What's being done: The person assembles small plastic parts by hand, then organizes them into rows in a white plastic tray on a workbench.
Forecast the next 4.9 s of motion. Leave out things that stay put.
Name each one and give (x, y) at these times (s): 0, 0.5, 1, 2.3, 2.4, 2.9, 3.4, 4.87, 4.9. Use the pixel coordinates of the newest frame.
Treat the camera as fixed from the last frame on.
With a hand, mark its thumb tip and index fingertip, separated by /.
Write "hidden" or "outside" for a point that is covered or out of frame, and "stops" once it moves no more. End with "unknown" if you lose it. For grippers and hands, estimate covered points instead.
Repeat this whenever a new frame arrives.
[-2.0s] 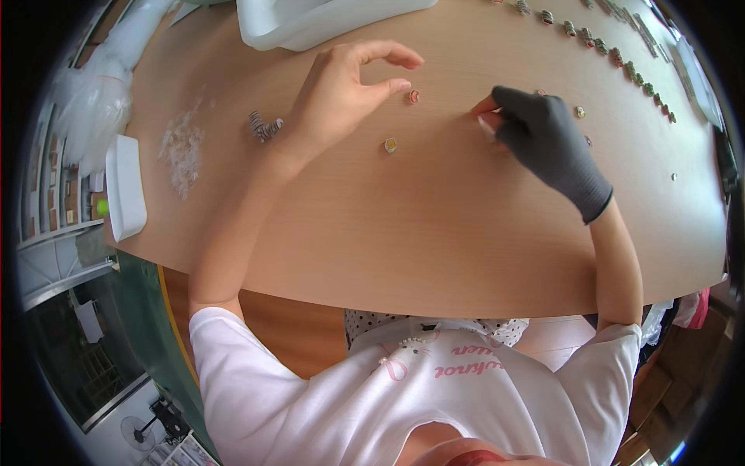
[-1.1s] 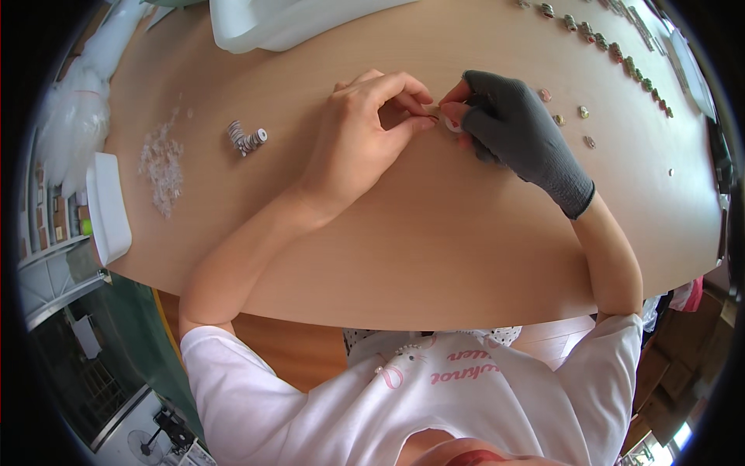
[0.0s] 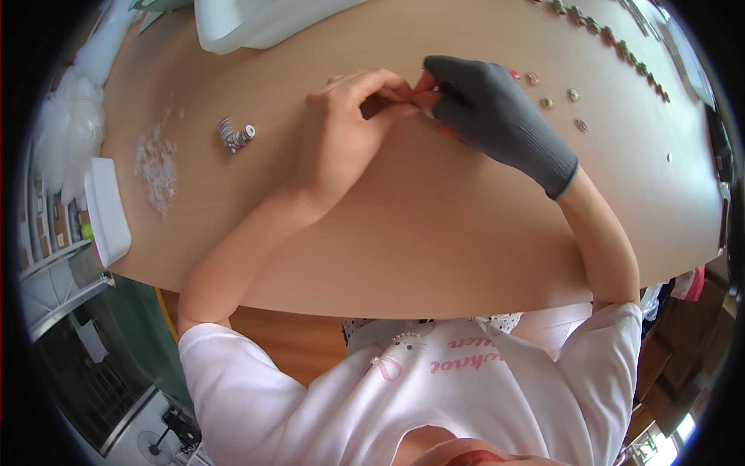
small pink round charm: (413, 101) (414, 101) (416, 104) (414, 105) (418, 106) (415, 106) hidden (497, 62) (497, 62)
small grey-green round charm: hidden hidden hidden hidden hidden hidden (374, 95) (435, 163) (439, 165)
small piece of whitish tape: (428, 112) (429, 108) (433, 114) (431, 115) (437, 112) (436, 131) (465, 104) hidden hidden
left hand: (407, 108)/(401, 94) (403, 108)/(400, 91) (410, 110)/(407, 94) (408, 108)/(405, 91) (409, 109)/(405, 93) (395, 107)/(405, 89) (370, 99)/(375, 80) (423, 166)/(431, 151) (428, 174)/(436, 159)
right hand: (431, 97)/(432, 101) (431, 92)/(432, 101) (438, 103)/(434, 109) (435, 103)/(427, 94) (438, 101)/(429, 93) (437, 125)/(430, 105) (467, 87)/(458, 89) (502, 149)/(501, 150) (507, 160)/(506, 160)

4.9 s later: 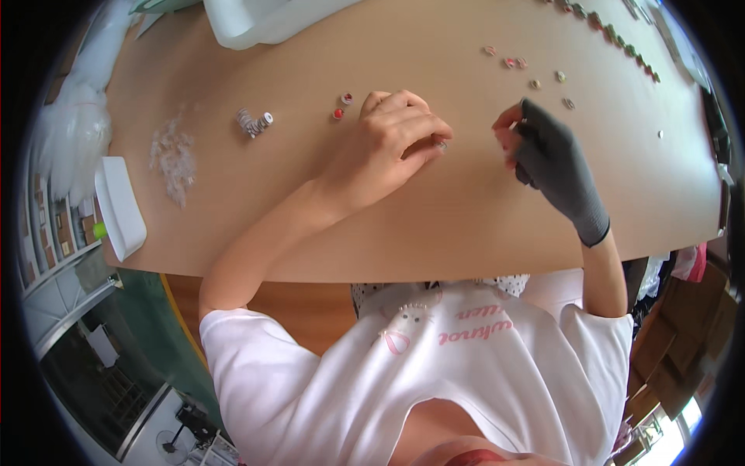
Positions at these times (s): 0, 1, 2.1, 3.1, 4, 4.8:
small grey-green round charm: (441, 144) (442, 156) (447, 173) (454, 175) (446, 170) (444, 156)
small piece of whitish tape: hidden (467, 151) (468, 184) (462, 176) (459, 178) (454, 173)
left hand: (431, 153)/(438, 138) (411, 156)/(421, 110) (443, 212)/(443, 187) (442, 215)/(439, 200) (434, 216)/(438, 182) (436, 206)/(438, 176)
right hand: (502, 139)/(501, 139) (479, 153)/(474, 136) (475, 178)/(478, 169) (471, 169)/(479, 164) (464, 170)/(470, 167) (456, 166)/(463, 159)

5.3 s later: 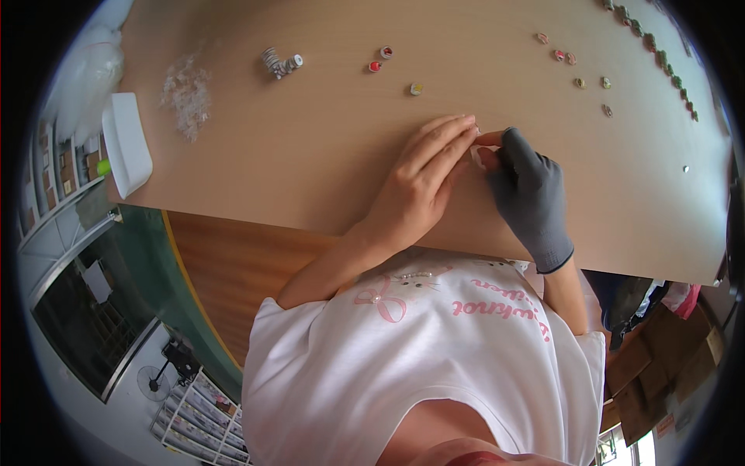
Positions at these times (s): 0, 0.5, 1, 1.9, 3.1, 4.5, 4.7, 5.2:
small grey-green round charm: (477, 132) (492, 120) (507, 108) stops
small yellow round charm: (416, 89) (429, 124) (440, 160) (443, 158) (445, 159) (444, 151) stops
small piece of whitish tape: (477, 157) (478, 137) (463, 166) (463, 168) (461, 174) (462, 161) (461, 160) (461, 166)
left hand: (455, 163)/(477, 130) (419, 164)/(440, 133) (430, 178)/(440, 164) (432, 166)/(438, 153) (437, 170)/(442, 156) (431, 162)/(438, 150) stops
right hand: (484, 153)/(489, 150) (483, 131)/(490, 125) (468, 161)/(470, 153) (468, 161)/(472, 156) (471, 162)/(472, 157) (468, 158)/(469, 146) (466, 155)/(467, 145) (471, 156)/(473, 150)

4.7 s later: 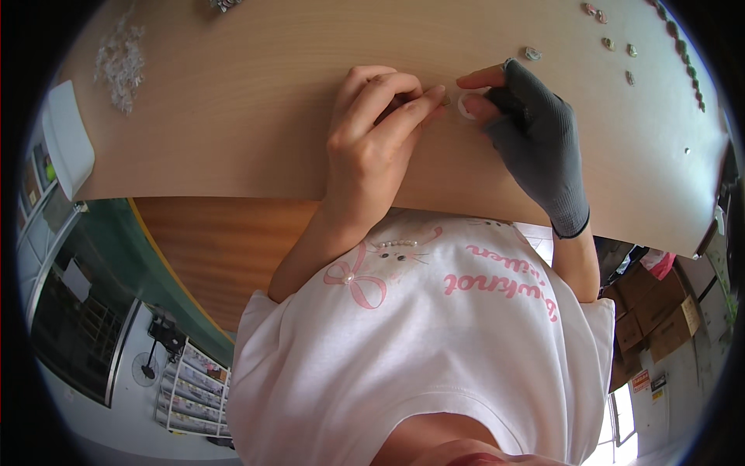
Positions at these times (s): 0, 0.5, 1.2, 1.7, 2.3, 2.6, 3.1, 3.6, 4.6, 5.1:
small yellow round charm: (447, 98) (448, 99) (448, 100) (453, 100) (446, 99) (444, 96) (503, 35) outside stops
small bright red charm: outside outside outside outside outside outside outside (428, 76) (435, 84) (439, 84)
small piece of whitish tape: (463, 107) (460, 114) (471, 108) (472, 106) (460, 108) (484, 98) (491, 63) (474, 95) (466, 85) (458, 87)
left hand: (424, 109)/(437, 92) (427, 107)/(440, 89) (429, 108)/(442, 92) (432, 109)/(449, 90) (423, 105)/(438, 89) (424, 100)/(437, 85) (393, 31)/(397, 6) (412, 80)/(424, 62) (427, 101)/(429, 76) (425, 94)/(432, 81)
right hand: (470, 101)/(470, 90) (474, 103)/(476, 96) (481, 98)/(491, 97) (479, 96)/(489, 96) (466, 99)/(480, 96) (490, 84)/(493, 90) (503, 60)/(509, 63) (484, 81)/(487, 83) (472, 75)/(479, 79) (465, 76)/(475, 77)

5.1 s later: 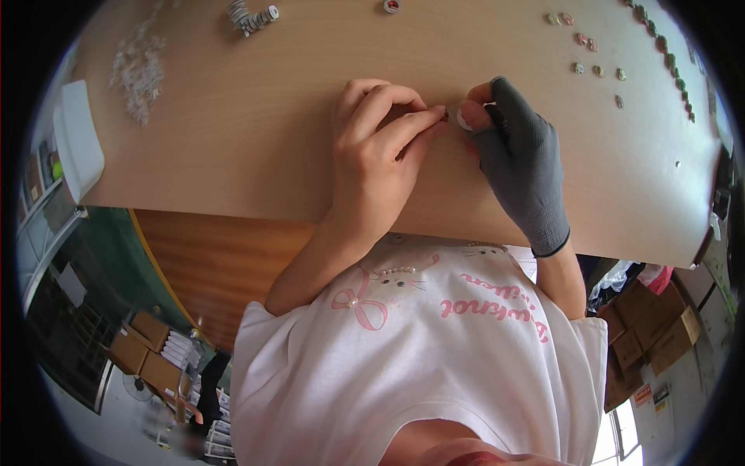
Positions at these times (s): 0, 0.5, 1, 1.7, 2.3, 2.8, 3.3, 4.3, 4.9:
small bright red charm: (445, 116) (446, 117) (446, 114) (451, 107) (452, 79) (490, 59) (539, 39) stops
small dark red round charm: (391, 6) (391, 6) (391, 6) (391, 6) (391, 6) (371, 2) (416, 92) (417, 102) (422, 99)
small piece of whitish tape: (461, 119) (462, 120) (456, 121) (471, 109) hidden hidden (474, 106) (431, 100) hidden
left hand: (431, 126)/(438, 113) (425, 125)/(438, 107) (429, 123)/(434, 113) (435, 113)/(440, 101) (463, 94)/(460, 89) (372, 16)/outside (407, 100)/(422, 75) (406, 110)/(406, 74) (407, 106)/(408, 75)
right hand: (468, 109)/(477, 110) (468, 108)/(479, 111) (462, 115)/(472, 107) (472, 107)/(481, 103) (496, 71)/(506, 85) (486, 74)/(489, 80) (479, 98)/(487, 98) (436, 92)/(445, 78) (437, 95)/(437, 82)

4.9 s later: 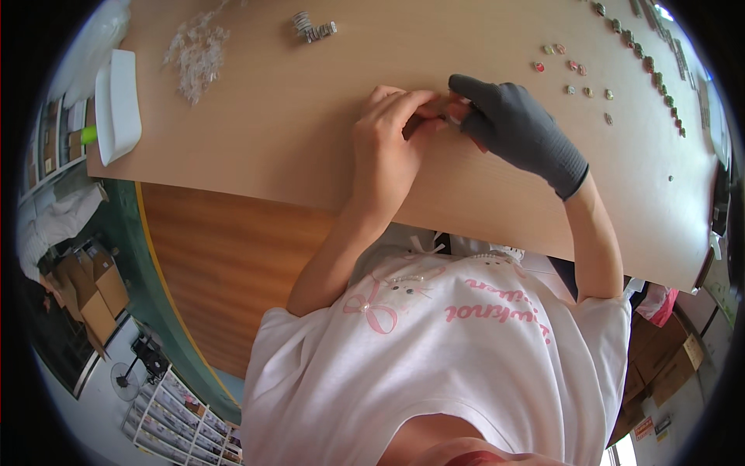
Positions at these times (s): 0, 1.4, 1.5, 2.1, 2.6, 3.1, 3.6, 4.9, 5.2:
small bright red charm: (538, 66) (538, 66) (538, 66) (538, 66) (538, 66) (538, 66) (538, 66) (544, 73) (561, 74)
small dark red round charm: (446, 115) hidden hidden hidden hidden (518, 51) (539, 94) hidden (500, 36)
left hand: (433, 121)/(436, 94) (477, 94)/(480, 82) (483, 93)/(486, 81) (503, 87)/(505, 72) (501, 99)/(513, 91) (514, 54)/(521, 53) (534, 89)/(540, 89) (538, 79)/(552, 44) (543, 75)/(550, 74)
right hand: (458, 113)/(458, 103) (496, 107)/(505, 92) (495, 108)/(505, 93) (502, 108)/(514, 108) (514, 117)/(523, 112) (566, 166)/(572, 165) (565, 168)/(572, 171) (547, 89)/(552, 78) (561, 93)/(569, 81)

